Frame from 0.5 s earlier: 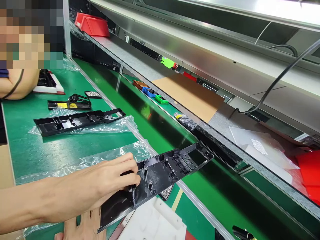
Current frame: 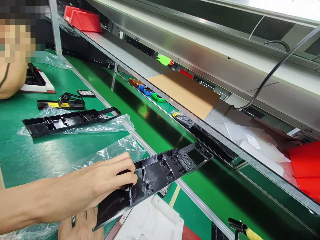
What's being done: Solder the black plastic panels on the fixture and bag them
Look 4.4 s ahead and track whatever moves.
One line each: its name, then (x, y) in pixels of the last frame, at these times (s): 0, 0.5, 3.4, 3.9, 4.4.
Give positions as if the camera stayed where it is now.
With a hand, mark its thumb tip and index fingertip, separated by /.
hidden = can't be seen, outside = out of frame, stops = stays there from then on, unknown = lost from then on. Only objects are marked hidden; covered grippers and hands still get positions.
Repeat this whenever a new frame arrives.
long black plastic panel: hidden (160, 175) (203, 170) stops
long black plastic panel: (73, 121) (73, 121) hidden hidden outside
clear plastic bag: (95, 157) (165, 147) (207, 182) stops
clear plastic bag: (85, 130) (85, 130) hidden (103, 167) (103, 167)

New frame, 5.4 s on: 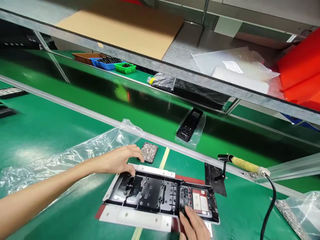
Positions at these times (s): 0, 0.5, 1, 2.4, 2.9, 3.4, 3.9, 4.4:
yellow-handled soldering iron: (244, 165) (244, 165) (245, 164) (276, 190) (274, 191) (272, 192) (199, 200) (165, 197)
left hand: (136, 173)/(141, 164) (148, 151)/(147, 155) (150, 150)/(149, 155) (147, 204)/(163, 203) (145, 184)/(146, 184) (155, 182)/(151, 187) (156, 178)/(161, 181) (152, 178)/(155, 180)

